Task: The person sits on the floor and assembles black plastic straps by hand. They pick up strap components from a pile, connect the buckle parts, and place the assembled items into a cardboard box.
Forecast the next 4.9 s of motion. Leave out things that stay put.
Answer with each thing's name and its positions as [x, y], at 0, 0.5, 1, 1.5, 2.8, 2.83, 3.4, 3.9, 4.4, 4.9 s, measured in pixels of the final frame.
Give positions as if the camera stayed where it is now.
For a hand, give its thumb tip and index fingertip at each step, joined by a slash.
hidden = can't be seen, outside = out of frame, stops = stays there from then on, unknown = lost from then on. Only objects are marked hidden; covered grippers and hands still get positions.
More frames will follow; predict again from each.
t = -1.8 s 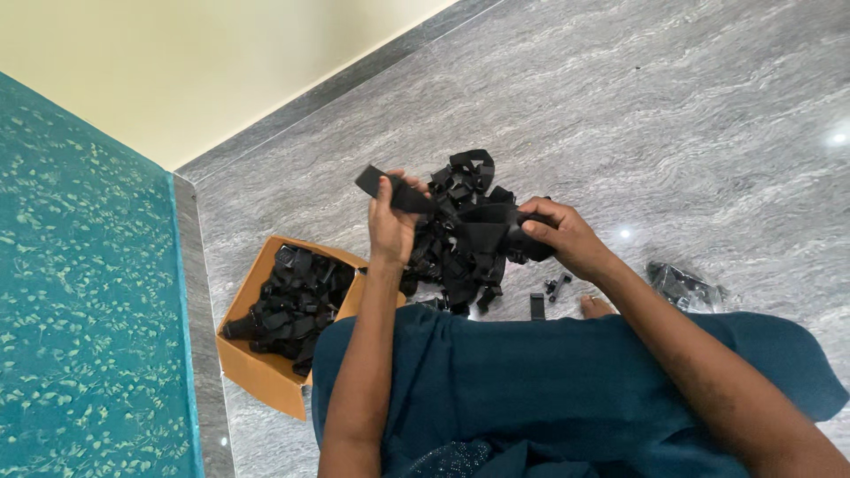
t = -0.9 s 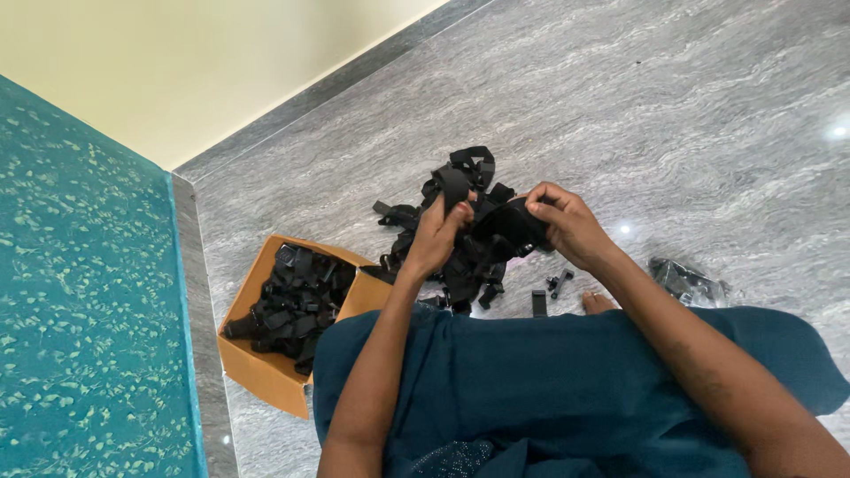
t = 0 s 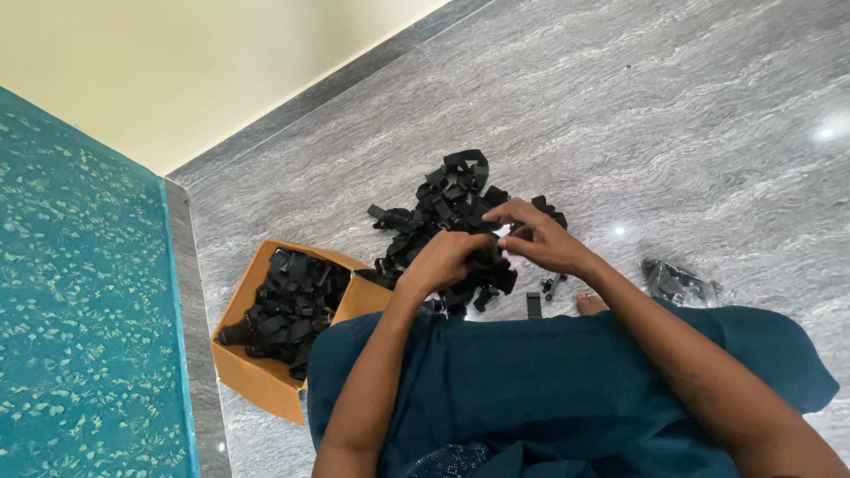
black strap with plastic mount plate: [489, 263] [489, 267] [490, 249] [498, 249] [506, 243] [506, 243] [492, 265] [488, 252] stops
left hand: [473, 261]/[491, 247] [482, 269]/[491, 250] [490, 256]/[487, 202] [465, 220]/[464, 207] [489, 229]/[490, 213] [488, 228]/[490, 213] [486, 228]/[492, 232] [479, 228]/[470, 217] [486, 228]/[478, 207] [487, 226]/[478, 194]
right hand: [499, 242]/[487, 220] [495, 278]/[477, 256] [489, 247]/[494, 245] [504, 236]/[511, 249] [505, 221]/[506, 232] [505, 221]/[506, 231] [503, 243]/[504, 227] [527, 221]/[525, 222] [526, 230]/[517, 225] [531, 219]/[524, 217]

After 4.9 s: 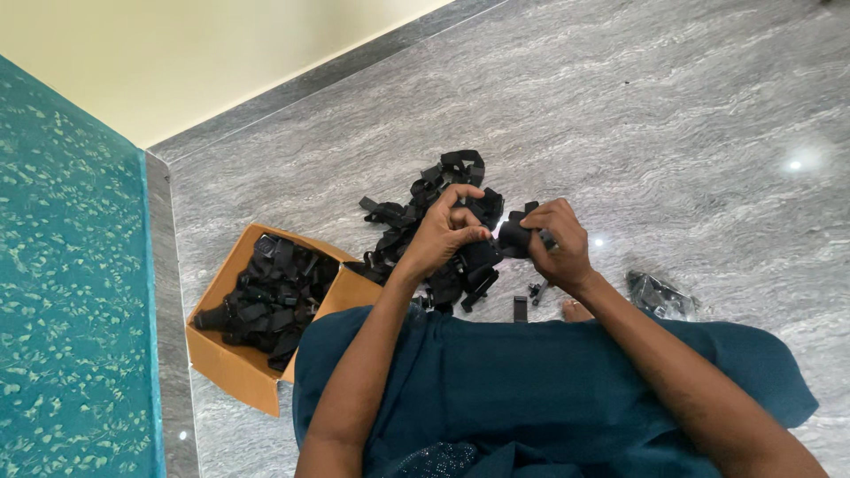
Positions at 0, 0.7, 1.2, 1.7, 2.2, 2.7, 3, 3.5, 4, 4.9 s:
black strap with plastic mount plate: [481, 256] [484, 256] [486, 256] [490, 254] [492, 260] [491, 262] [498, 264] [493, 268] [495, 271] [501, 268]
left hand: [489, 229]/[482, 197] [493, 222]/[488, 198] [496, 223]/[488, 193] [496, 219]/[488, 194] [501, 222]/[494, 194] [502, 220]/[504, 217] [513, 225]/[515, 229] [508, 228]/[513, 211] [514, 233]/[515, 198] [519, 220]/[494, 160]
right hand: [533, 227]/[527, 224] [535, 222]/[529, 222] [539, 218]/[535, 217] [535, 219]/[531, 220] [531, 221]/[522, 224] [554, 197]/[557, 192] [528, 225]/[531, 209] [536, 247]/[535, 246] [533, 256]/[529, 255] [539, 246]/[529, 247]

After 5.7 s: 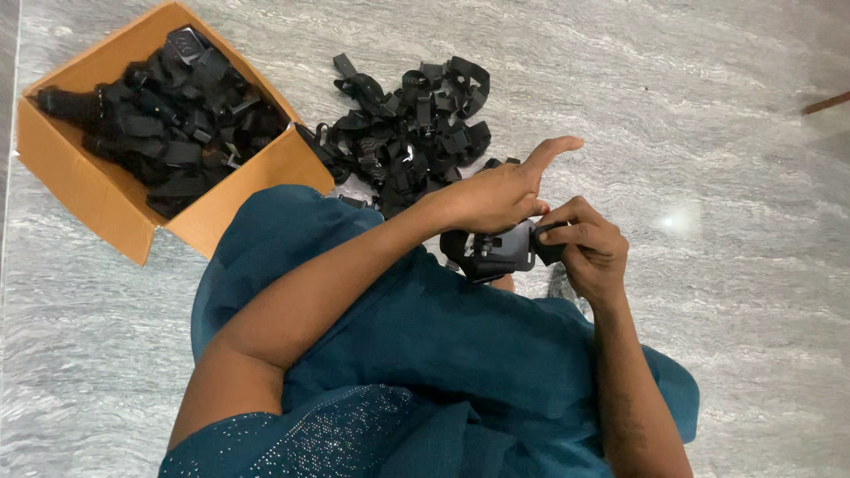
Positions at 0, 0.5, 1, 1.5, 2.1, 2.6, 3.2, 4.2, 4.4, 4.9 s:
black strap with plastic mount plate: [501, 247] [504, 248] [510, 235] [507, 232] [502, 235] [494, 216] [498, 237] stops
left hand: [542, 204]/[568, 138] [543, 199]/[568, 135] [542, 173]/[552, 119] [538, 168]/[548, 113] [529, 175]/[549, 117] [514, 150]/[523, 97] [537, 186]/[560, 129] [542, 195]/[577, 133] [543, 197]/[577, 138] [545, 192]/[575, 129]
right hand: [563, 243]/[546, 240] [563, 231]/[548, 227] [573, 224]/[596, 220] [551, 225]/[570, 227] [549, 223]/[558, 217] [540, 239]/[545, 230] [553, 242]/[551, 224] [566, 257]/[544, 245] [567, 255]/[542, 243] [565, 251]/[541, 234]

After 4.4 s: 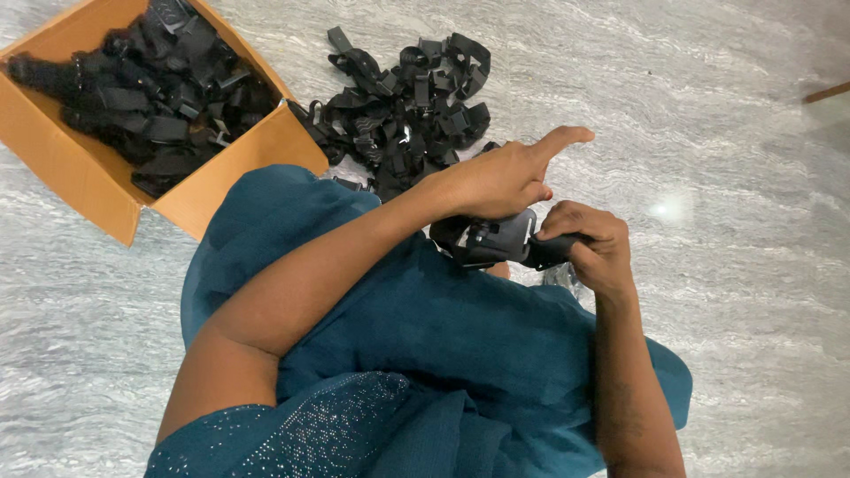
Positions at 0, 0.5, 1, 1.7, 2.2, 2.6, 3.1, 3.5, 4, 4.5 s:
black strap with plastic mount plate: [499, 235] [501, 233] [504, 238] [524, 246] [521, 220] [515, 197] [510, 197] [501, 212] [506, 206] [502, 218]
left hand: [546, 190]/[585, 129] [549, 184]/[583, 119] [551, 188]/[584, 121] [568, 204]/[600, 120] [559, 176]/[570, 100] [538, 164]/[553, 105] [517, 176]/[530, 140] [504, 191]/[513, 181] [496, 199]/[498, 182] [501, 199]/[507, 169]
right hand: [568, 249]/[544, 236] [566, 245]/[543, 227] [564, 230]/[550, 213] [562, 198]/[568, 205] [601, 205]/[607, 184] [527, 196]/[520, 203] [531, 194]/[526, 198] [518, 207]/[516, 206] [518, 216]/[520, 217] [512, 211]/[514, 202]

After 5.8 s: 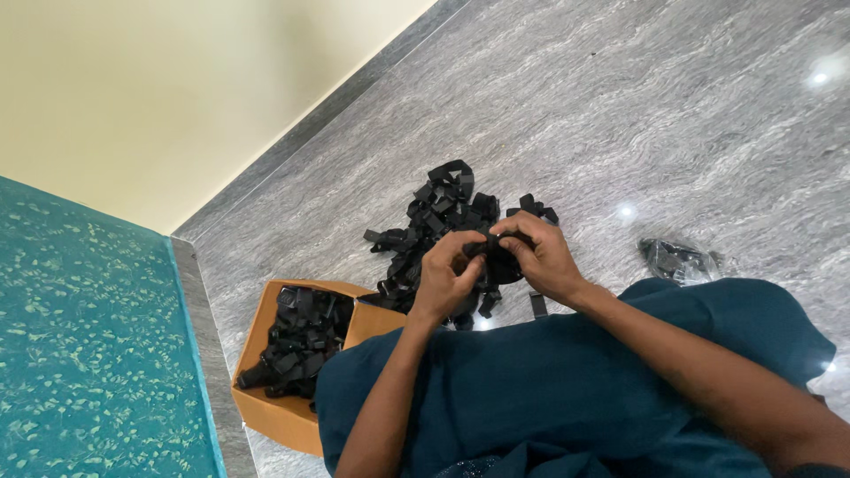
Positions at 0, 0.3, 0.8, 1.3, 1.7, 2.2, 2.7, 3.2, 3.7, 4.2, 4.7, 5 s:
left hand: [479, 259]/[480, 240] [479, 268]/[476, 245] [481, 252]/[468, 243] [480, 254]/[478, 243] [487, 253]/[484, 246] [477, 246]/[476, 237] [482, 248]/[481, 238] [485, 252]/[486, 240] [487, 250]/[488, 247] [486, 267]/[487, 261] [494, 258]/[488, 240] [486, 256]/[488, 243]
right hand: [502, 241]/[492, 233] [495, 246]/[488, 234] [493, 248]/[488, 242] [500, 245]/[490, 240] [501, 243]/[498, 245] [494, 248]/[495, 235] [494, 243]/[495, 241] [497, 241]/[500, 240] [495, 245]/[500, 247] [493, 261]/[495, 259] [500, 238]/[500, 231] [497, 241]/[499, 237]

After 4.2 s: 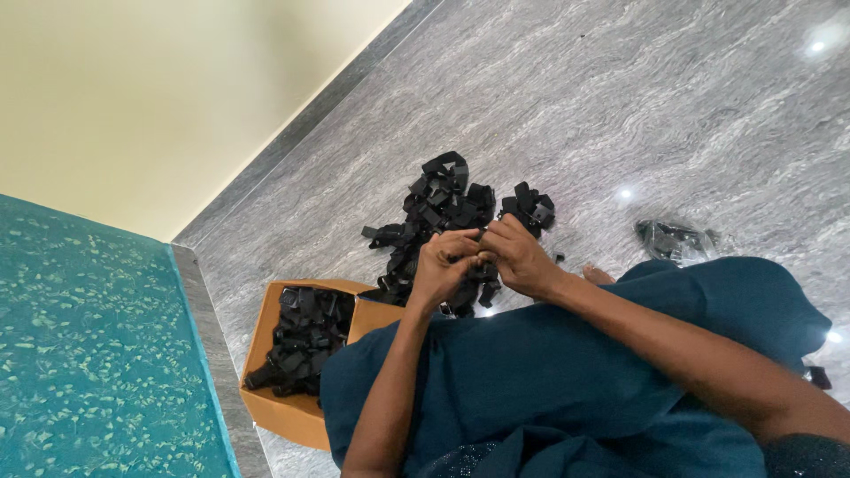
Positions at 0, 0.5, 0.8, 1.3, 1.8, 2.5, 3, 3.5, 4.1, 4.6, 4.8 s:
black strap with plastic mount plate: [483, 264] [490, 262] [487, 256] [485, 264] [492, 254] [483, 264] [484, 271] [491, 269] [499, 273] [488, 281] [488, 280]
left hand: [478, 260]/[479, 254] [484, 251]/[477, 233] [476, 249]/[477, 236] [473, 247]/[472, 243] [480, 246]/[482, 240] [475, 255]/[474, 248] [475, 254]/[476, 249] [479, 255]/[480, 249] [489, 258]/[490, 253] [481, 267]/[479, 264] [484, 267]/[481, 265]
right hand: [483, 253]/[485, 252] [489, 231]/[489, 223] [486, 233]/[488, 229] [484, 244]/[489, 243] [491, 235]/[495, 238] [487, 255]/[489, 249] [488, 252]/[488, 253] [492, 248]/[495, 249] [495, 249]/[497, 248] [489, 262]/[491, 258] [489, 262]/[491, 258]

